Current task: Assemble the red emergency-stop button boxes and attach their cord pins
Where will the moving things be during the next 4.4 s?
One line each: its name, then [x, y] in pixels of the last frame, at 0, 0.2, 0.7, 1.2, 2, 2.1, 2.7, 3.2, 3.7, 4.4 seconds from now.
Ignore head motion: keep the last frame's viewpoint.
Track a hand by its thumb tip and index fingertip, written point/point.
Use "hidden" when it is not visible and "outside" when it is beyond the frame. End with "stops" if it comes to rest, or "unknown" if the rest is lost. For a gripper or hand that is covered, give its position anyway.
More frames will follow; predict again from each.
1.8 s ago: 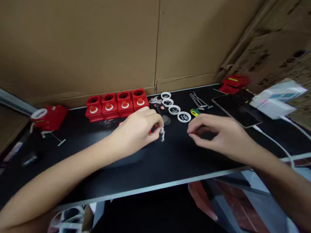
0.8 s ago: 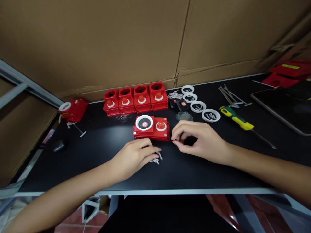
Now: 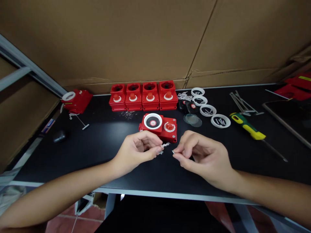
short white cord: [164, 147] [165, 148] [165, 151] [166, 150] [164, 157] [163, 162] [162, 163] [164, 166] [168, 168] [164, 167]
small metal screw: [173, 151] [168, 154] [167, 152] [165, 152] [165, 155] [164, 155] hidden hidden hidden hidden
left hand: [170, 154]/[159, 149] [169, 153]/[161, 149] [171, 154]/[165, 151] [171, 155]/[165, 154] [168, 158]/[166, 156] [169, 159]/[167, 155] [166, 154]/[162, 160] [169, 167]/[163, 163] [171, 170]/[165, 166] [167, 169]/[170, 167]
right hand: [171, 157]/[186, 161] [168, 162]/[183, 163] [166, 158]/[181, 160] [166, 155]/[181, 158] [165, 157]/[179, 161] [164, 157]/[174, 157] [167, 161]/[168, 161] [169, 164]/[168, 163] [171, 167]/[168, 165] [171, 166]/[170, 166]

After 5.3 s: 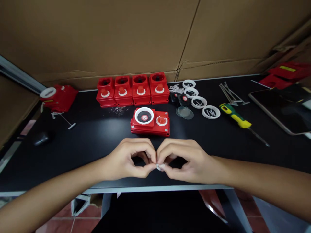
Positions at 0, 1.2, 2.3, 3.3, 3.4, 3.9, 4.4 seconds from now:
short white cord: [159, 167] [149, 146] [147, 146] [147, 147] [146, 147] [144, 144] [145, 141]
yellow and green screwdriver: [242, 122] [243, 122] [246, 110] [197, 138] [196, 138] [180, 136] [180, 138]
small metal screw: hidden [151, 136] [148, 134] [146, 142] [144, 141] [145, 138] [146, 137]
left hand: [158, 169]/[155, 168] [153, 147]/[143, 148] [150, 143]/[142, 146] [150, 144]/[141, 146] [150, 144]/[140, 146] [147, 142]/[139, 143] [145, 141]/[143, 142]
right hand: [160, 169]/[158, 164] [222, 103]/[245, 116] [265, 87]/[260, 81] [199, 146]/[215, 135] [197, 146]/[216, 136] [183, 146]/[179, 137] [177, 146]/[173, 137]

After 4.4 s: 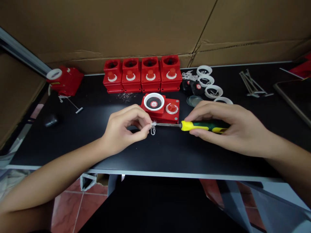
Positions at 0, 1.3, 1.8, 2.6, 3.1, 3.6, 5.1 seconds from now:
red button box with white-ringed window: [160, 108] [145, 126] [140, 115] [144, 113] [145, 114] stops
short white cord: [153, 128] [182, 122] [173, 123] [173, 128] [172, 129] [169, 129] [167, 129]
yellow and green screwdriver: [192, 126] [211, 117] [198, 117] [200, 122] [198, 123] stops
small metal screw: [154, 124] [182, 118] [170, 116] [175, 124] [170, 125] [168, 123] hidden
left hand: [153, 128]/[151, 129] [146, 123]/[138, 117] [143, 128]/[135, 115] [146, 130]/[144, 105] [145, 131]/[144, 105] [146, 131]/[145, 103] [148, 130]/[147, 104]
right hand: [188, 134]/[184, 125] [217, 117]/[198, 114] [199, 119]/[189, 117] [196, 129]/[188, 127] [195, 131]/[189, 130] [194, 130]/[188, 130] [195, 127]/[189, 119]

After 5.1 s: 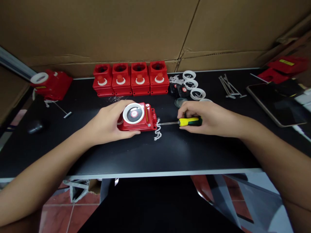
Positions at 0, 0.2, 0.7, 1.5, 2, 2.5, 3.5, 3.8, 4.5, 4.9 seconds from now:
right hand: [182, 127]/[178, 120] [183, 127]/[180, 121] [181, 127]/[176, 124] [182, 127]/[180, 120] [181, 126]/[177, 123] [182, 127]/[183, 121] [181, 128]/[183, 121] [181, 129]/[180, 123] [182, 128]/[184, 120] [181, 128]/[179, 123]

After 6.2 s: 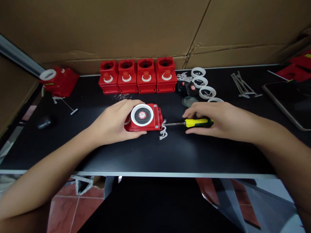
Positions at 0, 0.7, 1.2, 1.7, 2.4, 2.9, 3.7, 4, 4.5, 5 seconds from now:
right hand: [187, 133]/[184, 120] [189, 126]/[185, 122] [190, 128]/[191, 121] [191, 127]/[185, 123] [191, 129]/[187, 122] [188, 130]/[187, 122] [187, 129]/[184, 122] [188, 131]/[188, 124] [187, 127]/[183, 123] [188, 131]/[186, 126]

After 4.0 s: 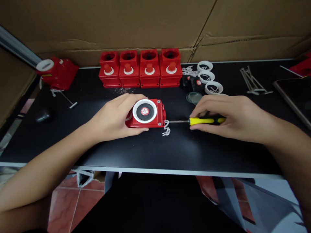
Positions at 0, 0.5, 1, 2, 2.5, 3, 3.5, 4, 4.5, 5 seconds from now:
red button box with white-ringed window: [146, 114] [146, 114] [146, 114] [141, 107] [133, 104] stops
short white cord: [167, 128] [167, 128] [166, 128] [162, 120] [162, 117] [162, 117] [161, 118] [164, 120] [169, 114] [171, 114]
yellow and green screwdriver: [195, 121] [194, 121] [194, 122] [198, 114] [201, 117] stops
left hand: [146, 127]/[147, 103] [146, 127]/[147, 104] [146, 127]/[148, 104] [141, 119]/[140, 99] [155, 126]/[153, 127] [154, 128]/[157, 127] [153, 129]/[155, 128] [150, 130]/[156, 128] [148, 131]/[155, 129] [146, 131]/[155, 128]
right hand: [192, 128]/[191, 121] [191, 124]/[186, 120] [192, 127]/[189, 122] [194, 120]/[194, 113] [199, 99]/[198, 100] [171, 113]/[165, 108] [167, 118]/[165, 115] [170, 119]/[170, 119] [171, 117]/[178, 112] [182, 108]/[180, 103]

